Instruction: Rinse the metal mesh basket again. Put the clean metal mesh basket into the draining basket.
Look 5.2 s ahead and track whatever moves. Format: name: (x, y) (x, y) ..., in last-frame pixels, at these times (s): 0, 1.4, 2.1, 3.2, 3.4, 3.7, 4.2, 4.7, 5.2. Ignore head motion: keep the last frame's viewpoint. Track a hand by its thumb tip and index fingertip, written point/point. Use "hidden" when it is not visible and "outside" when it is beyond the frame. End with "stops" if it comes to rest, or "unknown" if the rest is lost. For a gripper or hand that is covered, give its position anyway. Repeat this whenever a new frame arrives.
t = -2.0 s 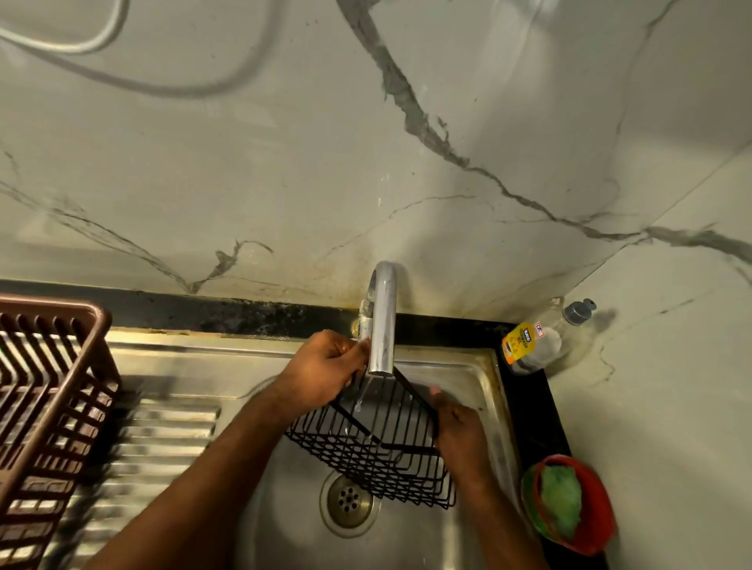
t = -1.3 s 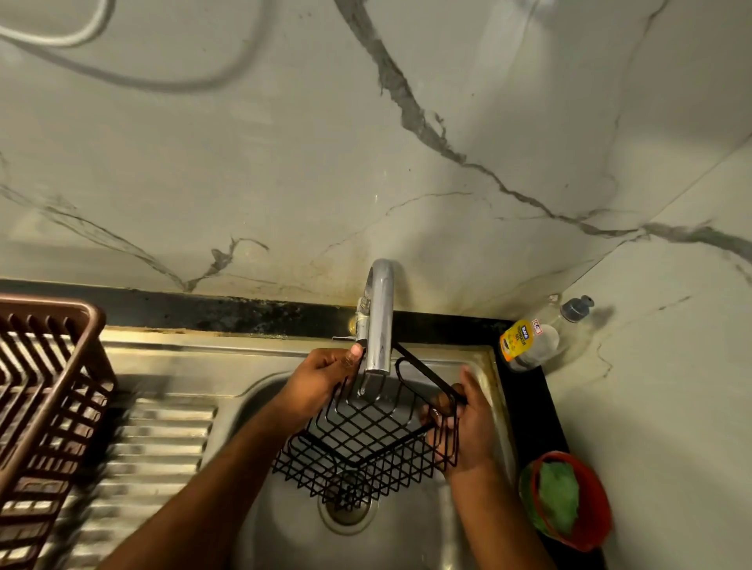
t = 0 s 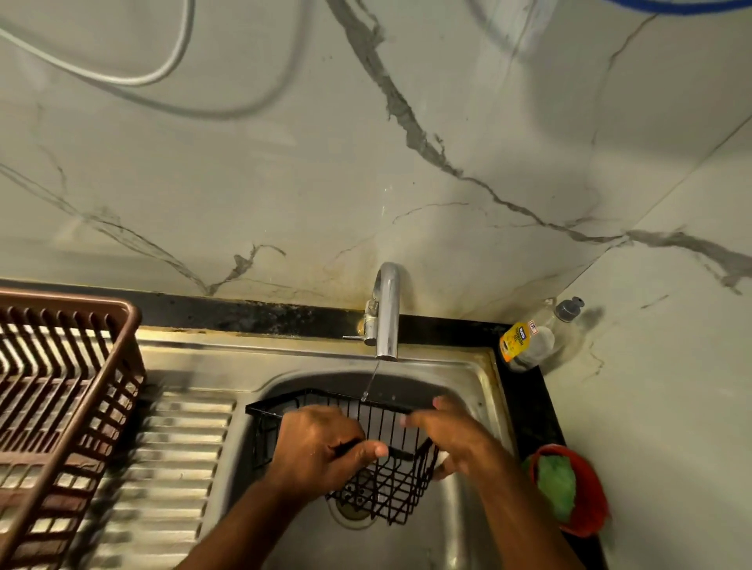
black wire mesh basket: (358, 452) (374, 452) (350, 432) (377, 504) (367, 499) (364, 484) (366, 467) stops
chrome tap lever: (354, 337) (354, 337) (354, 337) (354, 337) (354, 337) (354, 337) (354, 337) (360, 333) (370, 326)
left hand: (382, 439)/(350, 454) (305, 408)/(311, 413) (268, 419)/(281, 411) (345, 499)/(343, 471) (331, 450)/(328, 463) (362, 494)/(338, 479) (352, 475)/(332, 447) (350, 482)/(327, 448) (351, 480)/(328, 442)
right hand: (401, 415)/(418, 406) (365, 387)/(372, 396) (428, 442)/(426, 424) (411, 506)/(420, 529) (408, 496)/(402, 512) (420, 470)/(409, 461) (352, 336)/(360, 330) (365, 322)/(372, 322) (385, 335)/(389, 325)

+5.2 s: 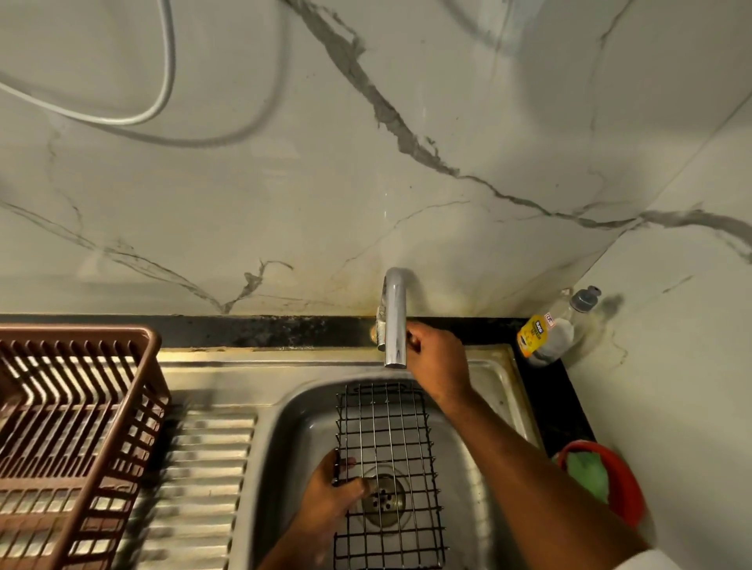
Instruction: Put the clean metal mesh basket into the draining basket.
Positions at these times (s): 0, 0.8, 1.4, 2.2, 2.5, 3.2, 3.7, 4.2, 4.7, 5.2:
black wire mesh basket: (388, 476) (372, 495) (345, 528) (364, 550) (361, 533) (318, 559) outside (224, 545) outside outside
left hand: (374, 488)/(349, 451) (358, 522)/(343, 482) outside/(314, 493) (349, 565)/(326, 499) (347, 540)/(325, 489) outside/(277, 525) outside/(295, 556) (174, 552)/(164, 488) outside outside
right hand: (397, 340)/(400, 330) (401, 509)/(425, 449) outside/(412, 465) (402, 521)/(419, 474) (401, 513)/(422, 465) (359, 528)/(385, 478) (369, 552)/(394, 497) (270, 513)/(321, 441) outside/(66, 418) outside

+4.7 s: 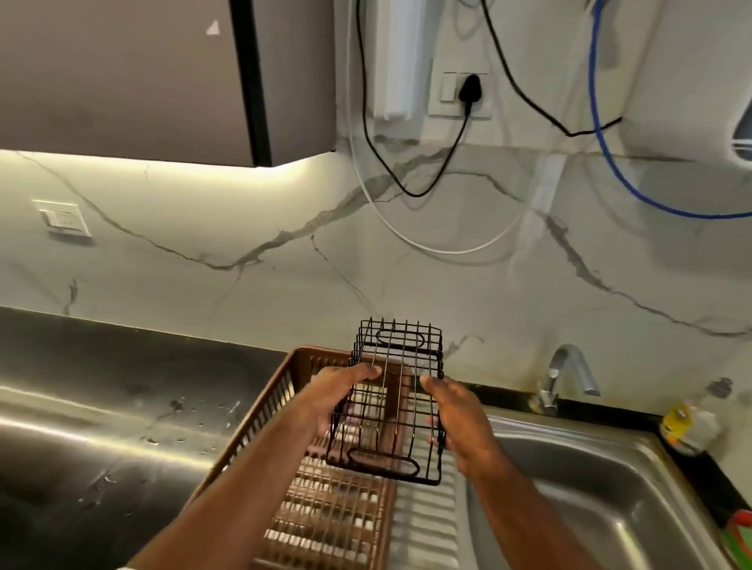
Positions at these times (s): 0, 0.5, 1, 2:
black wire mesh basket: (391, 400) (315, 434) (315, 455) (305, 458)
left hand: (380, 365)/(365, 369) (310, 399)/(298, 402) (308, 431)/(292, 425) (308, 419)/(292, 394)
right hand: (424, 374)/(434, 375) (342, 414)/(354, 412) (341, 445)/(361, 441) (329, 421)/(367, 405)

